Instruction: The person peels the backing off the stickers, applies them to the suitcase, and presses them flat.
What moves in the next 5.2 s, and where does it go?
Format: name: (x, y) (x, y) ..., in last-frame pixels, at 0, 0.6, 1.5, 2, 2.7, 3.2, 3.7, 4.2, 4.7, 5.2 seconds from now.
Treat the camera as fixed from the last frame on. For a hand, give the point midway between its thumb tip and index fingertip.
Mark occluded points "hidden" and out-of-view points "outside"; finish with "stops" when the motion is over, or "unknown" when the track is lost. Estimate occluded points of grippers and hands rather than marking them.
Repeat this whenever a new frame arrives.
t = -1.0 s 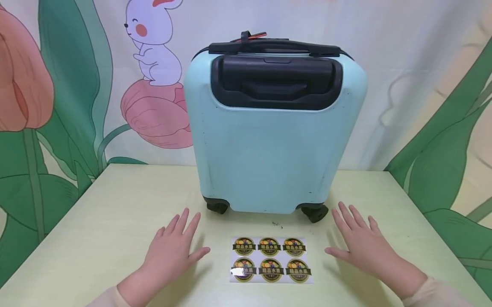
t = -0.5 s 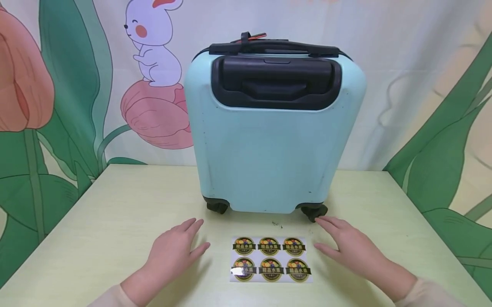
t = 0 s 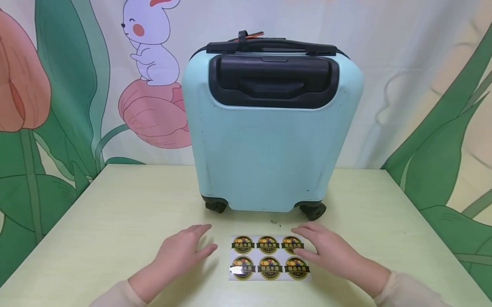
white sticker backing sheet: (270, 258) (270, 258) (270, 258) (270, 258) (273, 257) (274, 253) (277, 250) stops
round black and gold sticker: (243, 245) (243, 245) (243, 245) (245, 244) (248, 240) (249, 236) stops
left hand: (217, 229) (229, 239) (230, 231) (230, 232) (244, 238) (246, 238) (250, 236) (253, 233) stops
right hand: (290, 233) (270, 244) (258, 253) (257, 253) (256, 252) (252, 235) stops

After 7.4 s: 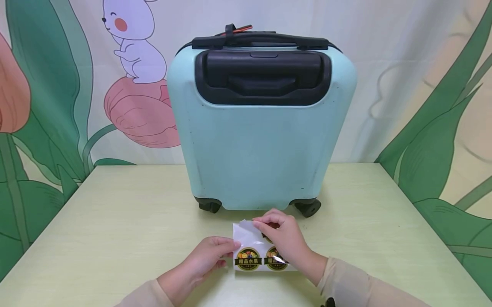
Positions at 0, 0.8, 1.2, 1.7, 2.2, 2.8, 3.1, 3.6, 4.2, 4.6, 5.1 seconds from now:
white sticker backing sheet: (274, 247) (273, 249) (272, 249) (270, 249) (269, 251) (267, 256) stops
left hand: (243, 239) (242, 240) (242, 241) (241, 241) (240, 242) (236, 244) (234, 246) (231, 245) (228, 234) (239, 228) (248, 226)

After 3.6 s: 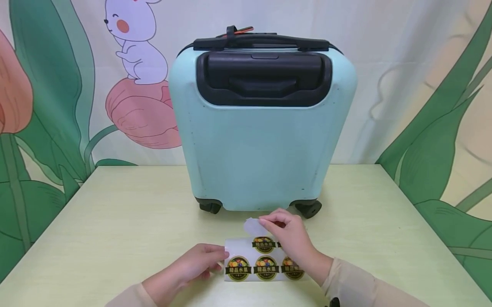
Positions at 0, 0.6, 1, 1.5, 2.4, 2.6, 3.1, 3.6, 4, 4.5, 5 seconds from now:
round black and gold sticker: (255, 227) (258, 225) (257, 224) (252, 228) (248, 221) (247, 221) (248, 220) (247, 219) (246, 217) (248, 202) (245, 191)
left hand: (231, 246) (228, 234) (239, 228) (248, 227) (241, 223) (239, 223) (238, 220) (238, 218) (235, 214) (219, 198) (209, 188)
right hand: (258, 216) (261, 214) (259, 218) (256, 225) (258, 221) (262, 213) (260, 216) (259, 215) (258, 215) (261, 202) (260, 190)

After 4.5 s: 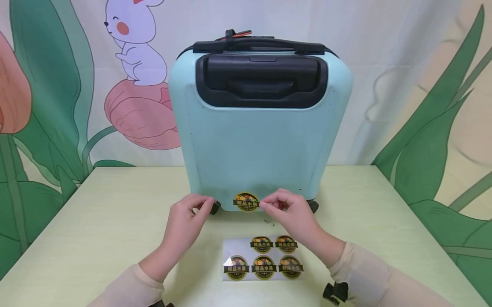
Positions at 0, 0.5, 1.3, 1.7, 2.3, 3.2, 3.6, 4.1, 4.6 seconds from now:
round black and gold sticker: (246, 202) (243, 191) (233, 169) (226, 155) (220, 141) (210, 131) (206, 128) stops
left hand: (218, 199) (208, 189) (189, 156) (189, 140) (188, 130) (189, 122) (191, 123) (192, 121) (196, 118)
right hand: (259, 202) (258, 190) (250, 169) (243, 158) (238, 147) (229, 139) (226, 136) stops

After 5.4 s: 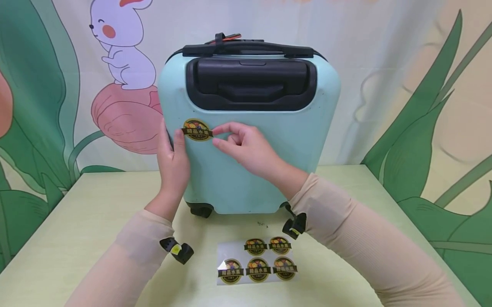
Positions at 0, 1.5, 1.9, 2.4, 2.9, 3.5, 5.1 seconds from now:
left hand: (181, 122) (180, 121) (194, 125) (186, 123) (188, 124) (192, 120) (195, 127)
right hand: (216, 140) (252, 112) (252, 118) stops

